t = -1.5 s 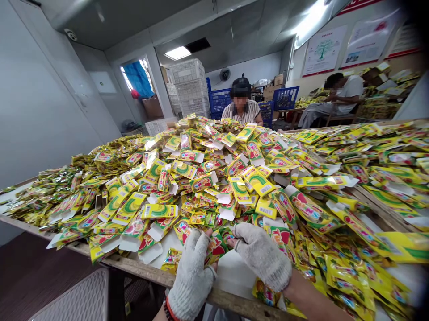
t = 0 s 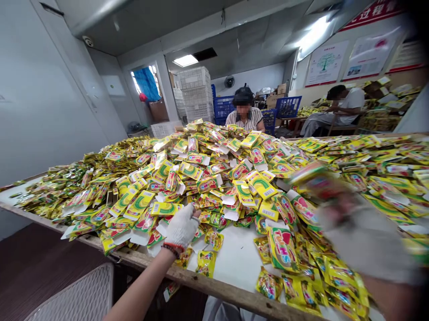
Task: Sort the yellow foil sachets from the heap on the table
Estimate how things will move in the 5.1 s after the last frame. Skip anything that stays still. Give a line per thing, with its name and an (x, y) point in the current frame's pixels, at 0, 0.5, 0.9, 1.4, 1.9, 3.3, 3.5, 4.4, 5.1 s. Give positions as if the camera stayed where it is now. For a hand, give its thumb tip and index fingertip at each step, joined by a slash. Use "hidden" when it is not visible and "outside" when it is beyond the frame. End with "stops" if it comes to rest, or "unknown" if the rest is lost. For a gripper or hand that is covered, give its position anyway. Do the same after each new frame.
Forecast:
yellow watermelon-print carton: (164, 209) (164, 209) (164, 209) (164, 209) (173, 206) (219, 243) (217, 242) (217, 244) (217, 240)
bunch of yellow-green foil sachets: hidden (207, 223) (205, 225) (229, 228) (228, 226) hidden (229, 231) (229, 233) (229, 224)
left hand: (201, 213)/(199, 219) (197, 217)/(195, 215) (198, 223)/(194, 222) (226, 235)/(219, 235) (171, 213)/(181, 207) (207, 256)/(214, 229) (207, 255)/(211, 226) (206, 256)/(214, 228) (209, 255)/(210, 225)
right hand: (318, 204)/(308, 216) (217, 223)/(215, 221) (220, 223)/(219, 223) (225, 234)/(225, 230) (226, 228)/(224, 226) unknown

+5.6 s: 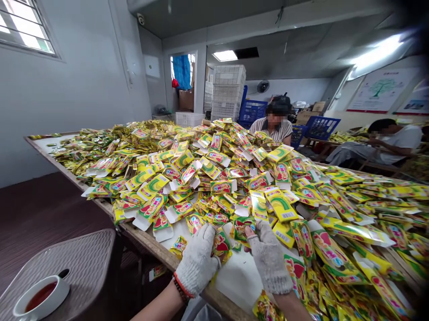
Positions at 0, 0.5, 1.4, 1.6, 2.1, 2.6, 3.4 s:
yellow watermelon-print carton: (220, 243) (221, 247) (225, 250) (226, 251) (222, 249) (376, 258) hidden
left hand: (210, 256)/(214, 228) (218, 257)/(219, 233) (211, 260)/(224, 233) (212, 261)/(226, 234) (229, 254)/(219, 242) (199, 214)/(203, 215) (230, 240)/(223, 237)

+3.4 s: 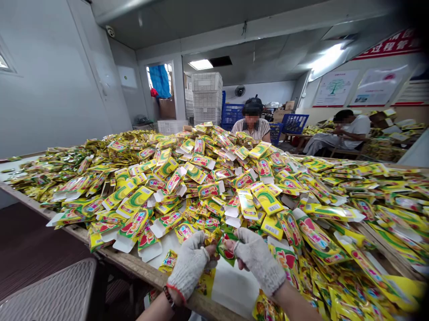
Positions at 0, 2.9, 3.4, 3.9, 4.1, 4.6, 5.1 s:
yellow watermelon-print carton: (186, 233) (219, 256) (338, 173) hidden hidden hidden hidden
bunch of yellow-green foil sachets: hidden hidden hidden (207, 236) (203, 239) (221, 259) (216, 246)
left hand: (221, 245)/(214, 243) (214, 266)/(217, 241) (209, 208)/(210, 212) (203, 242)/(206, 243) (194, 232)/(189, 231) (216, 246)/(212, 244) (219, 244)/(209, 243)
right hand: (226, 239)/(232, 246) (222, 258)/(224, 266) (315, 203)/(309, 210) unknown

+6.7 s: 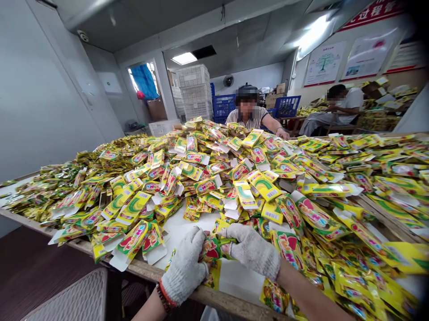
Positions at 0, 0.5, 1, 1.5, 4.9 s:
right hand: (225, 244)/(219, 236) (227, 246)/(220, 243) (224, 240)/(230, 240) (222, 242)/(218, 242) outside/(428, 284)

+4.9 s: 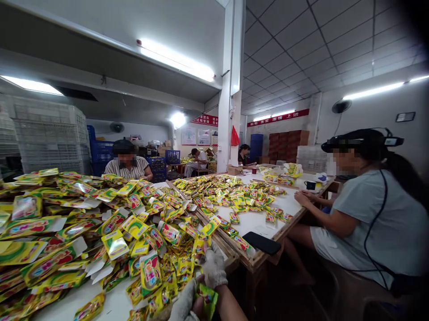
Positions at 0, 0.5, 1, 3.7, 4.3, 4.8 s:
yellow watermelon-print carton: hidden hidden hidden (90, 291) (111, 309) (112, 305)
bunch of yellow-green foil sachets: hidden (163, 286) (143, 296) (117, 288) (119, 276) (122, 272)
right hand: (206, 235)/(202, 241) (189, 250)/(191, 256) (152, 285)/(157, 288) (115, 289)/(113, 289) (122, 270)/(123, 275) (120, 268)/(120, 274)

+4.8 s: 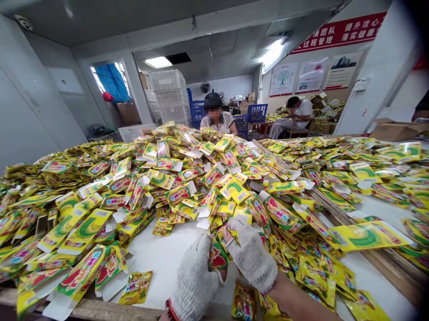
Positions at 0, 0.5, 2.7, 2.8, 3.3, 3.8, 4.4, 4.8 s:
bunch of yellow-green foil sachets: hidden hidden (208, 247) (208, 250) (213, 261) (213, 249) (213, 250) (218, 236)
left hand: (216, 266)/(211, 241) (207, 270)/(214, 239) (197, 244)/(188, 249) (198, 245)/(190, 249) (215, 248)/(212, 252) (209, 241)/(204, 239) (212, 247)/(209, 246) (178, 225)/(184, 220)
right hand: (224, 230)/(223, 234) (227, 246)/(222, 259) (219, 240)/(222, 248) (218, 242)/(222, 249) (223, 251)/(218, 259) (216, 248)/(214, 243) (217, 249)/(213, 236) (224, 231)/(218, 225)

